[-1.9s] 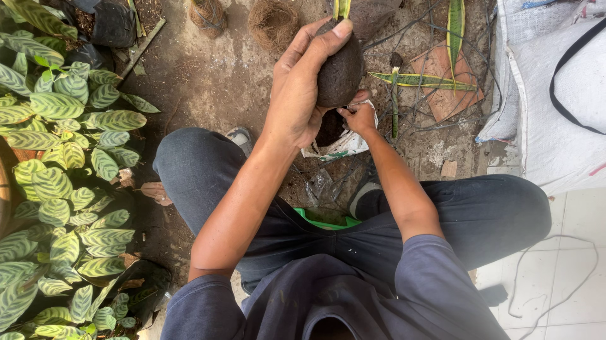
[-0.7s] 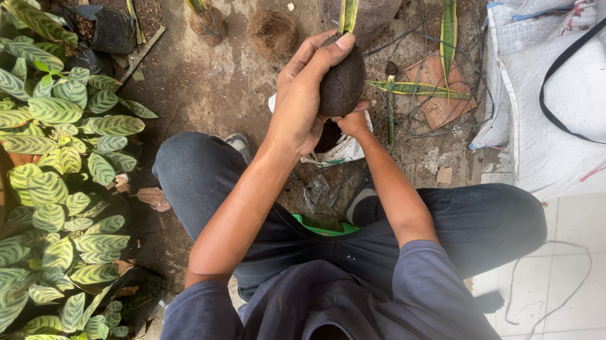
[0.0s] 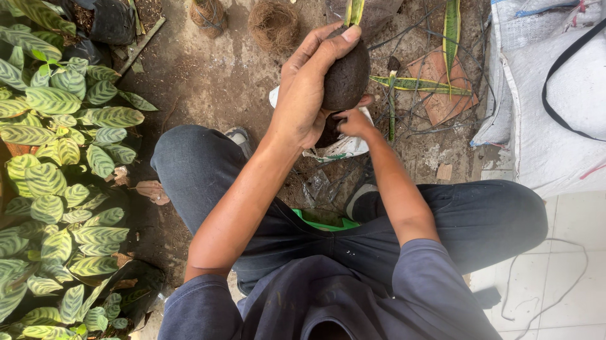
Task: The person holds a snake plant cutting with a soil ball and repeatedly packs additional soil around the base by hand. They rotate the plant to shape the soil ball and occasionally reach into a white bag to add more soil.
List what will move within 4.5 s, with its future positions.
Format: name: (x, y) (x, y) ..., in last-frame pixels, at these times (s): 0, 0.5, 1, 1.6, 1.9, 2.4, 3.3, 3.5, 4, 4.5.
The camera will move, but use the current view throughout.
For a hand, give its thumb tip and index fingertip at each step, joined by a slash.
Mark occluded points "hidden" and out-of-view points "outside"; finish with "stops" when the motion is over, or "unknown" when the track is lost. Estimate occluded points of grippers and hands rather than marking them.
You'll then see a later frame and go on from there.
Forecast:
snake plant cutting with dark soil ball: (346, 71) (345, 71) (345, 71) (344, 77) (346, 91) (354, 76) (323, 68) (310, 77) (323, 120) (319, 127)
small clump of wet soil: hidden hidden hidden hidden hidden hidden (370, 79) (396, 80) (402, 95) (413, 92)
left hand: (346, 38)/(353, 27) (343, 39)/(351, 29) (343, 39)/(351, 27) (335, 31)/(355, 31) (333, 39)/(372, 55) (336, 40)/(363, 29) (316, 18)/(346, 26) (302, 28)/(345, 42) (332, 77)/(365, 96) (326, 90)/(361, 102)
right hand: (334, 128)/(328, 116) (331, 119)/(333, 113) (336, 114)/(330, 105) (335, 113)/(333, 106) (332, 116)/(331, 109) (329, 117)/(328, 112) (366, 90)/(361, 78) (399, 89)/(394, 70) (398, 109)/(398, 85) (415, 100)/(416, 77)

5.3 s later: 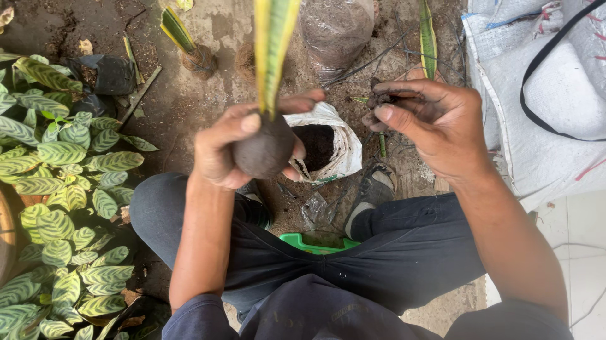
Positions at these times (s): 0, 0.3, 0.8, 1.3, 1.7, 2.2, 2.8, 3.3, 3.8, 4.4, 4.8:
snake plant cutting with dark soil ball: (264, 145) (280, 153) (222, 113) (268, 139) (295, 143) (311, 139) (329, 148) (326, 152) (325, 151) (327, 153) (329, 149)
small clump of wet soil: (381, 102) (353, 110) (372, 95) (362, 107) (360, 115) (358, 117) (344, 130) (346, 131) hidden hidden hidden
left hand: (253, 120)/(306, 102) (278, 136)/(322, 117) (207, 91)/(246, 59) (263, 117)/(306, 97) (300, 125)/(329, 109) (295, 104)/(332, 107) (329, 119)/(344, 117) (329, 124)/(343, 119) (324, 121)/(342, 122) (332, 135)/(346, 128) (327, 126)/(349, 119)
right hand: (383, 112)/(380, 90) (356, 119)/(353, 98) (373, 107)/(365, 87) (364, 116)/(356, 92) (361, 124)/(361, 103) (371, 127)/(371, 106) (350, 138)/(350, 127) (357, 141)/(359, 123) (402, 101)/(405, 88) (443, 77)/(443, 62) (376, 141)/(376, 124)

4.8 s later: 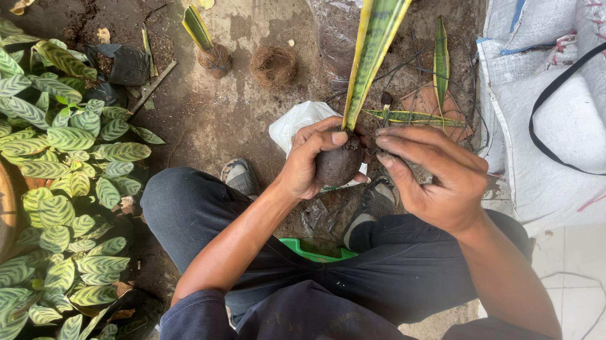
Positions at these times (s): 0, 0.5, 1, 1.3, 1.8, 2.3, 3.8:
snake plant cutting with dark soil ball: (338, 159) (337, 153) (327, 142) (328, 141) (339, 154) (342, 158) (333, 172)
left hand: (339, 137)/(360, 131) (332, 125)/(357, 126) (318, 116)/(348, 100) (321, 108)/(352, 107) (323, 108)/(358, 123) (327, 109)/(366, 131) (326, 116)/(374, 150)
right hand: (387, 155)/(389, 139) (390, 150)/(393, 136) (458, 81)/(465, 68) (443, 90)/(450, 76) (346, 198)/(349, 134) (364, 204)/(405, 127) (350, 233)/(341, 163)

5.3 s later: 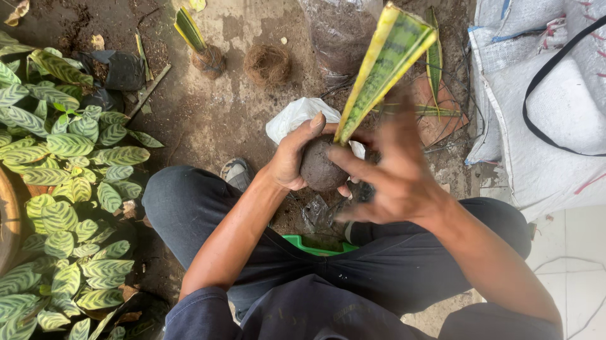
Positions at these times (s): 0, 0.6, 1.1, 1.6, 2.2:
snake plant cutting with dark soil ball: (325, 164) (321, 160) (337, 150) (337, 147) (342, 150)
left hand: (314, 113)/(366, 137) (308, 108)/(367, 125) (321, 118)/(350, 122) (319, 112)/(348, 118) (328, 120)/(353, 122)
right hand: (356, 220)/(358, 146) (343, 225)/(349, 155) (363, 213)/(393, 141) (365, 208)/(389, 143) (361, 196)/(380, 129)

